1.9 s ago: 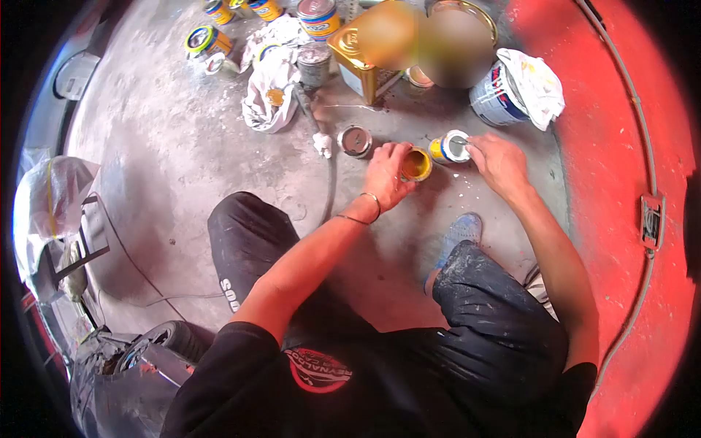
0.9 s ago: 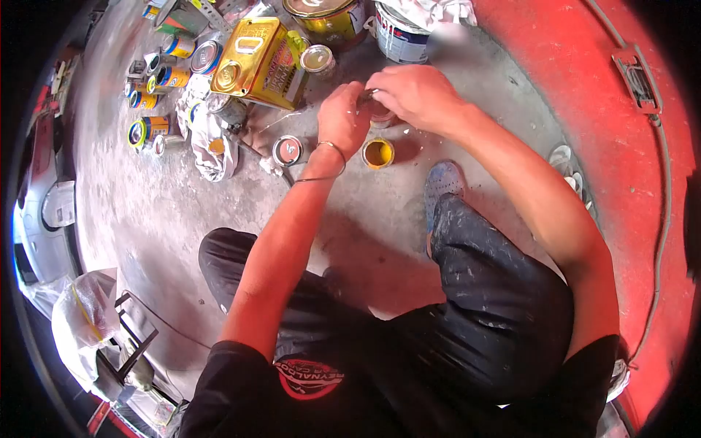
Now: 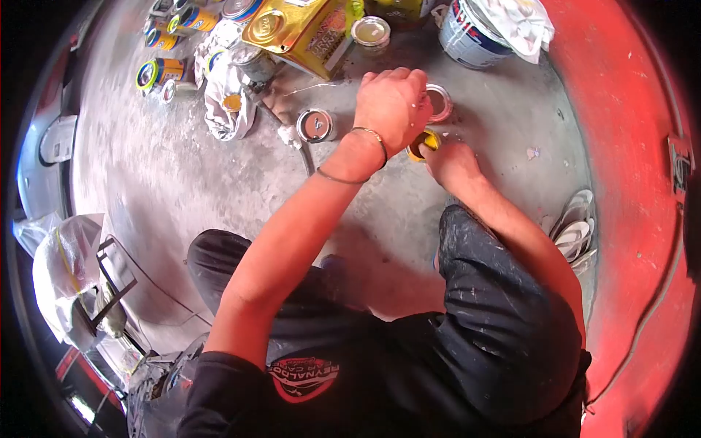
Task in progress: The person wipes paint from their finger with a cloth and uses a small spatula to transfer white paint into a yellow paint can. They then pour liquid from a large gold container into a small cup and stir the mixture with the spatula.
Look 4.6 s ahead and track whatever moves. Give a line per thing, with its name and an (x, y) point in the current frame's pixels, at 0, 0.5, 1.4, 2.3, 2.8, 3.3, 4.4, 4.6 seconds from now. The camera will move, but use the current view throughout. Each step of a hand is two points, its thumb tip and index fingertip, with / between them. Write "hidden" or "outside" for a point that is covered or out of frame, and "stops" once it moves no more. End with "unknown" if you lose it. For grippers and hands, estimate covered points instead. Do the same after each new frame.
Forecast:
small metal spatula: (420, 103) (416, 108) (408, 120) (409, 117) (418, 113) stops
left hand: (425, 99)/(417, 92) (400, 118)/(391, 121) (387, 137)/(392, 139) (395, 130)/(401, 134) (396, 131)/(402, 134) (396, 133)/(400, 136) (402, 129)/(409, 141) (399, 130)/(407, 142)
right hand: (423, 149)/(431, 150) (464, 161)/(452, 133) (457, 150)/(436, 108) (455, 140)/(433, 100) (460, 140)/(435, 101) (458, 137)/(437, 97) (457, 138)/(427, 98) (460, 133)/(435, 92)

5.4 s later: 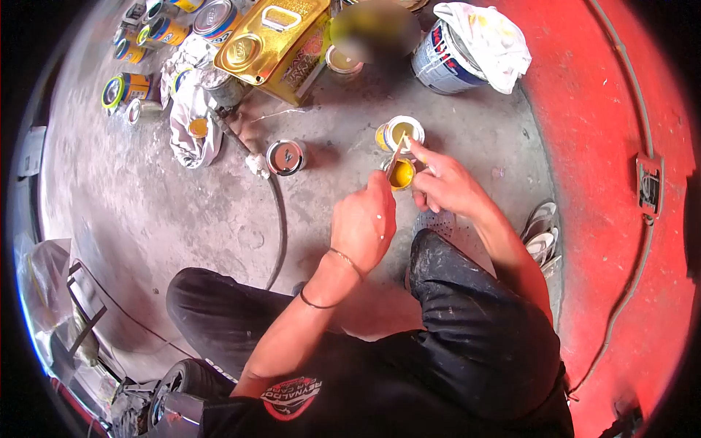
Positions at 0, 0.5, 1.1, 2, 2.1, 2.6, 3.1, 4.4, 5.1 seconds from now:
white cloth with faint paint stains: (490, 41) (490, 41) (490, 41) (490, 41) (490, 41) (490, 41) (490, 41) (479, 27) (481, 22)
left hand: (386, 192)/(380, 186) (374, 173)/(374, 182) (365, 172)/(364, 179) (367, 173)/(368, 180) (368, 173)/(373, 181) (369, 171)/(382, 181) (373, 169)/(385, 180) (380, 163)/(383, 173) (389, 171)/(373, 147)
right hand: (418, 178)/(408, 138) (418, 182)/(398, 137) (421, 199)/(407, 168) (420, 205)/(407, 173) (426, 194)/(413, 157) (424, 189)/(411, 139) (428, 187)/(414, 139) (484, 57)/(491, 32) (471, 48)/(469, 35)

